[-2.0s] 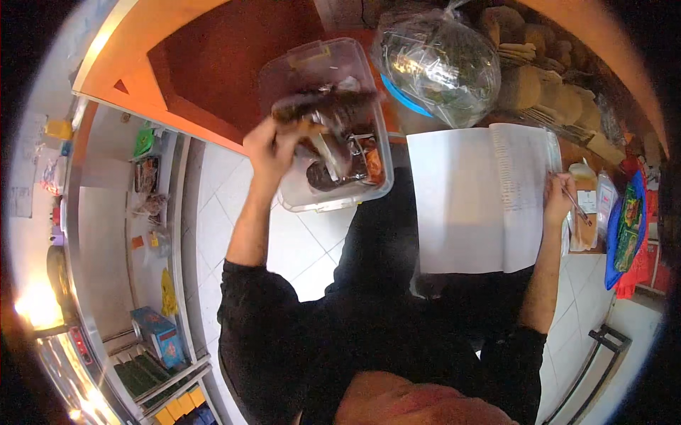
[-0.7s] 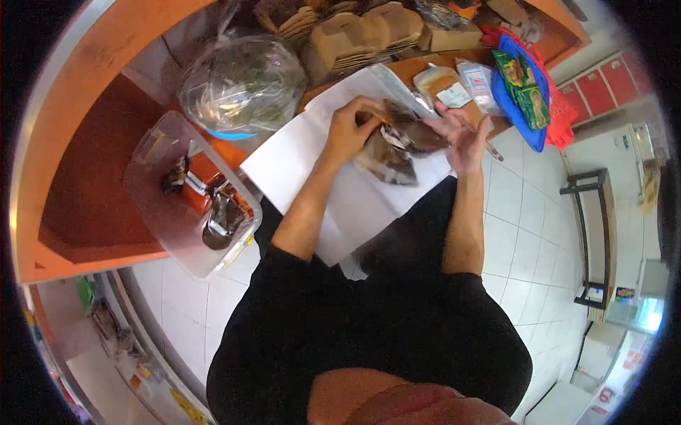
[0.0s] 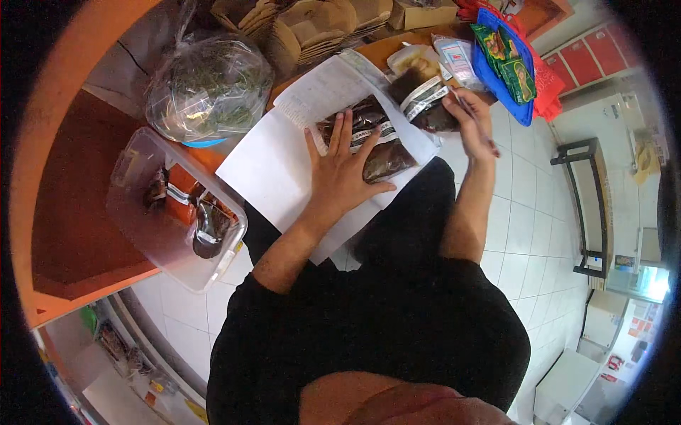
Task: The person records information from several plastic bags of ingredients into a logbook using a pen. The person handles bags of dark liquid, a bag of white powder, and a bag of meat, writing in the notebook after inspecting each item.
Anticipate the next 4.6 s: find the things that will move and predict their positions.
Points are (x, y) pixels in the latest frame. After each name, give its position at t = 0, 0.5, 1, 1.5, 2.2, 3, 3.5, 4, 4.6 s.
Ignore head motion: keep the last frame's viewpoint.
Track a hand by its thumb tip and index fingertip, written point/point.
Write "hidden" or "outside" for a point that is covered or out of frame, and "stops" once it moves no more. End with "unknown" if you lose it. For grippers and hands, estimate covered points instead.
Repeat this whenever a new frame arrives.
bunch of dark sauce bags: (388, 130) (382, 143) (378, 135) (347, 150) (352, 145) stops
labelled dark sauce bag: (158, 188) (158, 188) (158, 188) (158, 188) (158, 188) (159, 190) (142, 184) (203, 197) (151, 216)
pen: (475, 122) (422, 112) (476, 124) (428, 123) (366, 125) (363, 122) (359, 124) (371, 124) (367, 121)
left hand: (391, 186)/(371, 121) (376, 171)/(325, 118) (380, 174)/(321, 118) (380, 172)/(317, 123) (230, 207)/(220, 194) (162, 173)/(155, 173) (134, 178)/(132, 174) (199, 176)/(202, 180) (156, 179)/(156, 175)
right hand: (442, 100)/(445, 95) (402, 115)/(402, 104) (440, 86)/(449, 86) (343, 98)/(346, 89) (339, 115)/(344, 95) (340, 115)/(344, 94) (333, 115)/(346, 101) (342, 113)/(352, 100) (338, 110)/(344, 94)

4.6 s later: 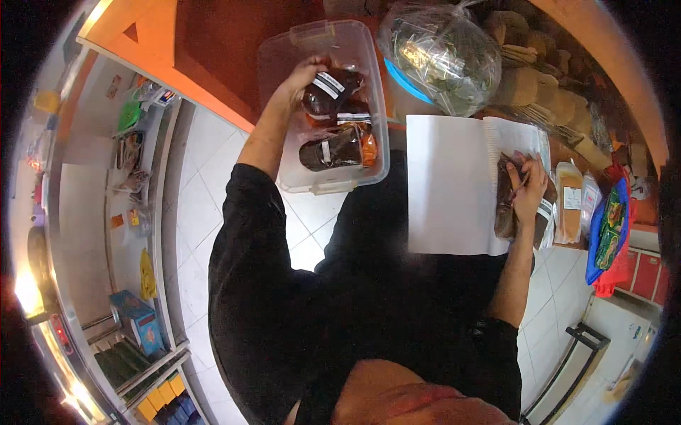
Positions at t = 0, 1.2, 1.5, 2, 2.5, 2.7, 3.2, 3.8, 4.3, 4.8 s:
bunch of dark sauce bags: (521, 200) (521, 200) (521, 200) (516, 204) (530, 199) (535, 196) (324, 145) stops
labelled dark sauce bag: (330, 91) (322, 152) (336, 148) (336, 148) (336, 148) (336, 148) hidden hidden hidden hidden
pen: (518, 187) (517, 183) (519, 183) (533, 201) (547, 223) (553, 232) (354, 188) (504, 214) (509, 216) hidden
left hand: (322, 68)/(325, 67) (325, 124)/(321, 113) (358, 115)/(349, 100) (376, 133)/(374, 126) (393, 200)/(389, 195) (361, 205)/(359, 203) (324, 195)/(315, 191) (416, 206)/(416, 198) (419, 191)/(415, 191) (510, 250)/(520, 217)
right hand: (508, 162)/(520, 156) (508, 164)/(519, 154) (509, 165)/(520, 162) (500, 172)/(521, 161) (538, 203)/(547, 198) (550, 195)/(556, 201) (357, 165)/(358, 137) (505, 197)/(525, 184) (507, 197)/(522, 202) (587, 228)/(569, 219)

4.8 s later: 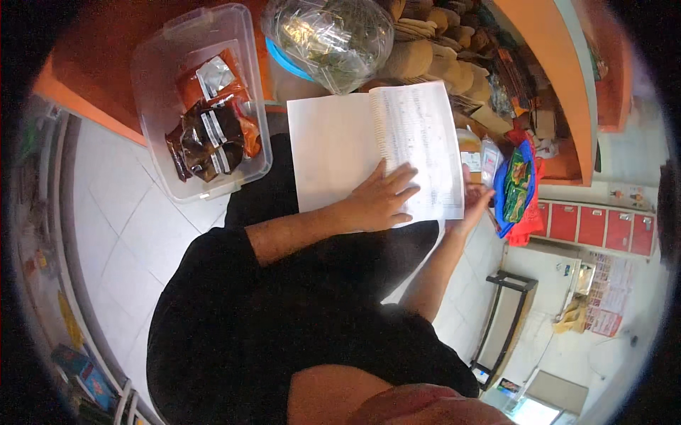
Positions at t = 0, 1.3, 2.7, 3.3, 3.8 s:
pen: hidden (456, 153) (449, 114) (448, 115) hidden
left hand: (411, 220)/(417, 186) (405, 164)/(395, 123) stops
right hand: (493, 190)/(472, 183) (435, 133)/(432, 133) (426, 100)/(427, 114) (424, 101)/(428, 115) unknown

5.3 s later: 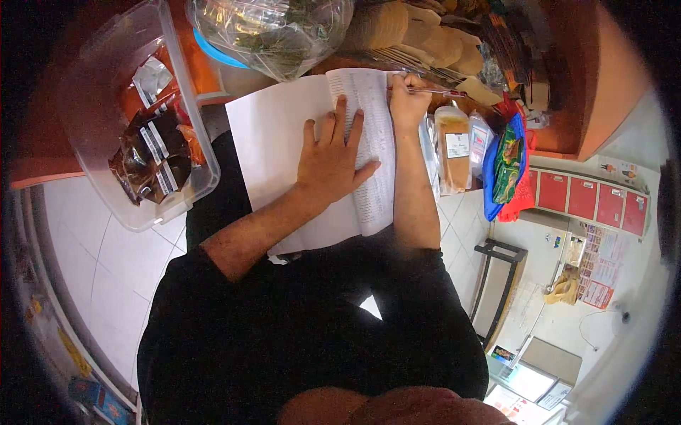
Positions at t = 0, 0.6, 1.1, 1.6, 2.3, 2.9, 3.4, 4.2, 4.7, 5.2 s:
clear plastic bin: (142, 117) (142, 117) (142, 117) (142, 117) (142, 117) (142, 117) (142, 117) (142, 117) (137, 116) (125, 107)
left hand: (375, 160)/(357, 112) (373, 162)/(358, 114) (374, 161)/(357, 114) (374, 162)/(357, 113) (375, 162)/(359, 114) (375, 161)/(359, 113) (376, 161)/(360, 113) (189, 229)/(157, 231) (168, 194)/(161, 190) (134, 189)/(125, 186)
right hand: (396, 75)/(400, 90) (397, 77)/(401, 92) (396, 77)/(400, 92) (398, 77)/(399, 91) (398, 75)/(402, 93) (398, 75)/(404, 92) (404, 75)/(406, 91) (430, 75)/(420, 90) (424, 73)/(417, 86) (420, 74)/(410, 86)

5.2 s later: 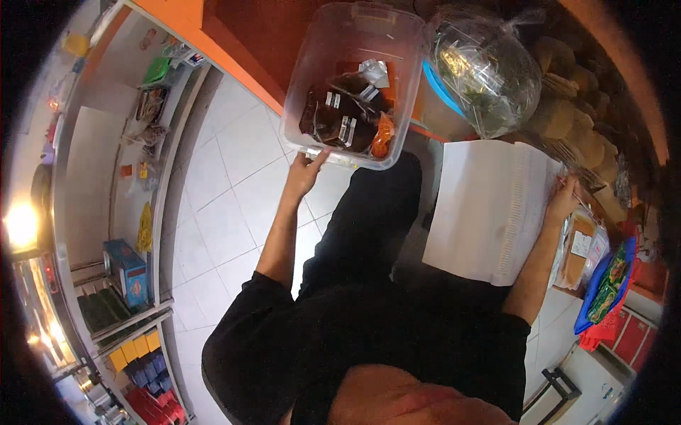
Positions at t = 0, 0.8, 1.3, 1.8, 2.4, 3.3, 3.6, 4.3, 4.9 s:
pen: (576, 194) (575, 194) (578, 197) (581, 250) (578, 296) (583, 311) (578, 270) (573, 274) (565, 281)
bag of orange-brown sauce: (578, 252) (578, 252) (578, 252) (578, 252) (578, 252) (578, 252) (578, 252) (593, 246) (422, 90)
left hand: (327, 149)/(316, 143) (361, 56)/(358, 39) (373, 120)/(392, 113) (388, 101)/(391, 75) (416, 115)/(421, 102) (432, 149)/(435, 140) (440, 166)/(443, 154) (487, 213)/(494, 197) (394, 94)/(415, 93)
right hand: (574, 172)/(564, 180) (571, 168)/(564, 174) (571, 178)/(571, 177) (588, 209)/(588, 209) (588, 297)/(594, 298) (592, 285)/(587, 297) (581, 259)/(586, 268) (594, 254)/(609, 252) (574, 229)/(573, 239)

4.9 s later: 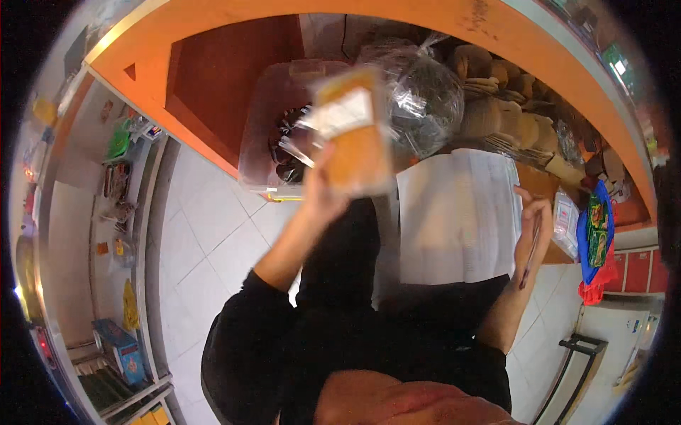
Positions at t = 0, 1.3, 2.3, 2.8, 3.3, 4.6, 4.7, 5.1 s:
pen: (531, 250) hidden (587, 319) (527, 325) (508, 311) (505, 287) (503, 285) (498, 261)
bag of orange-brown sauce: (353, 133) (296, 117) stops
zip bag of white and pink packets: (565, 221) (547, 218) (543, 230) (508, 245) (494, 246) (502, 228) (502, 225) (501, 217)
left hand: (329, 143)/(348, 137) (401, 176)/(392, 157) (509, 202)/(511, 185) (489, 235)/(493, 190) (469, 236)/(486, 191) (476, 232)/(487, 194) (476, 232)/(488, 195) (487, 235)/(492, 202)
right hand: (522, 203)/(525, 211) (561, 243)/(569, 253) (600, 257)/(597, 251) (531, 299)/(536, 287) (512, 285)/(528, 264) (510, 258)/(535, 243) (510, 256)/(538, 241) (503, 236)/(545, 223)

